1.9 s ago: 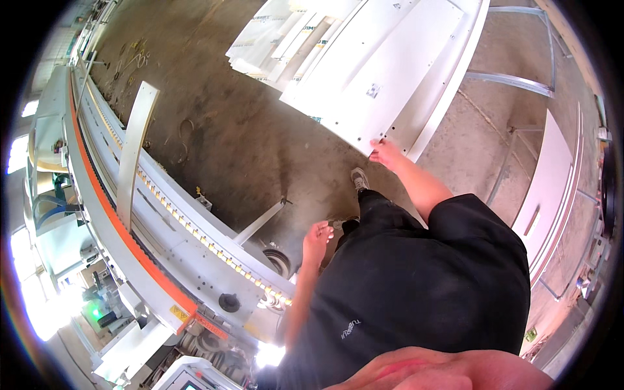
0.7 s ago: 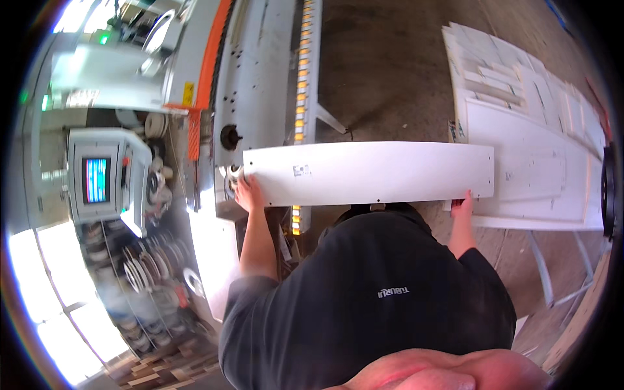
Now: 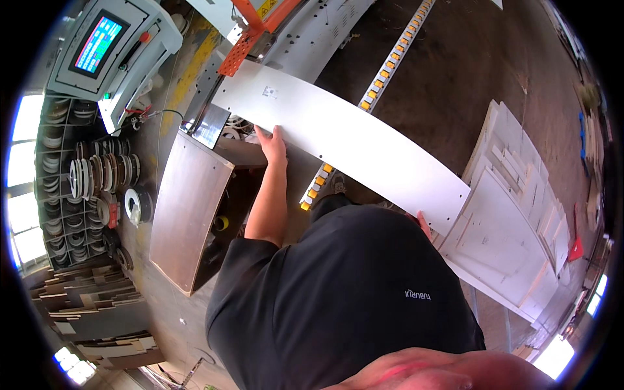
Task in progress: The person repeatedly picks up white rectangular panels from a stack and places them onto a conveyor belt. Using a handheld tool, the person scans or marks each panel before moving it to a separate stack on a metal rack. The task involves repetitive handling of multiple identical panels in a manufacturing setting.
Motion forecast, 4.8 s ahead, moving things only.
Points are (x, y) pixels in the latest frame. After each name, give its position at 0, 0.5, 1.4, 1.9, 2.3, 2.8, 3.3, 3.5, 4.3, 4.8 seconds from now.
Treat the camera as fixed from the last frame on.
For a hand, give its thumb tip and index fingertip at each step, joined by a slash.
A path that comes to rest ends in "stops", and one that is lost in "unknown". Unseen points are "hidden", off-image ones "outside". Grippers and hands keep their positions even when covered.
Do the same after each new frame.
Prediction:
long white rectangular panel: (349, 135) (341, 123) outside stops
white panel with notched corner: (495, 239) (495, 239) (495, 239) (489, 244) (489, 243) (483, 234) (456, 206) (437, 190) (336, 125) (312, 109)
left hand: (278, 127)/(259, 124) (274, 115)/(256, 113) (327, 85)/(324, 79) (358, 207)/(358, 204) (388, 190)/(385, 187) (436, 198)/(432, 199) (394, 144)/(392, 150) (355, 126)/(353, 137) (278, 125)/(251, 124) (285, 125)/(265, 120)
right hand: (421, 212)/(413, 211) (421, 202)/(411, 203) (430, 164)/(425, 161) (453, 241)/(456, 245) (449, 242)/(454, 242) (432, 225)/(436, 222) (458, 252)/(451, 247) (452, 237)/(445, 234) (404, 194)/(400, 198) (380, 184)/(381, 187)

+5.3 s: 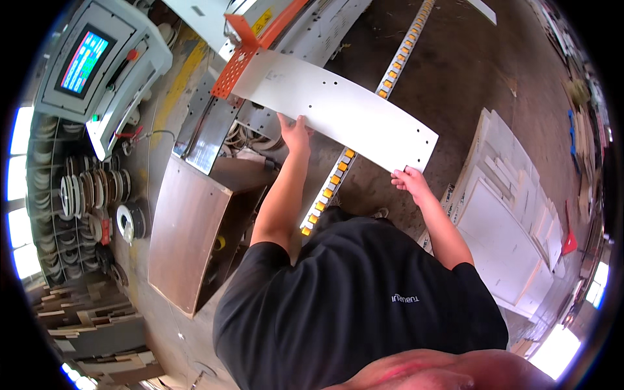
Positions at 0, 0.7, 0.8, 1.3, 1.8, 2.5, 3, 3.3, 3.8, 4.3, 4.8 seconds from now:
white panel with notched corner: (333, 107) (421, 89) (421, 89) (421, 89) (421, 89) (421, 89) (421, 89) (421, 89) hidden hidden hidden
long narrow white strip: (492, 294) (492, 294) (492, 294) (492, 294) (492, 294) (485, 308) (472, 344) (452, 356) (388, 384) outside outside
left hand: (302, 118)/(281, 112) (407, 197)/(413, 192) (417, 229)/(424, 223) (429, 283)/(436, 275) (414, 260)/(416, 255) (432, 222)/(430, 217) (446, 320)/(441, 318) (432, 334)/(427, 334) (371, 371)/(368, 366) (335, 376)/(335, 373) (320, 384)/(319, 383)
right hand: (396, 171)/(394, 172) (405, 215)/(398, 208) (406, 221)/(396, 216) (416, 269)/(416, 265) (429, 285)/(424, 283) (429, 271)/(426, 276) (356, 310)/(354, 317) (317, 311)/(314, 322) (272, 318)/(266, 321) (263, 338)/(255, 339) (258, 370)/(253, 372)

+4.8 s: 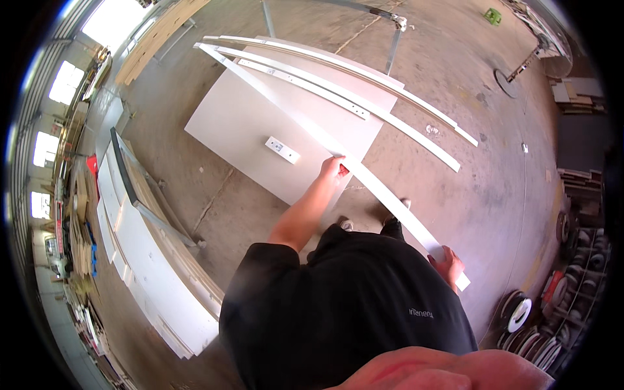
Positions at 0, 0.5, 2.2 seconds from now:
long narrow white strip: (331, 145) (361, 100) (270, 101)
left hand: (345, 157)/(347, 156) (371, 128)/(370, 127) (307, 296)/(307, 293)
right hand: (432, 257)/(444, 248) (443, 178)/(451, 169) (312, 241)/(316, 240)

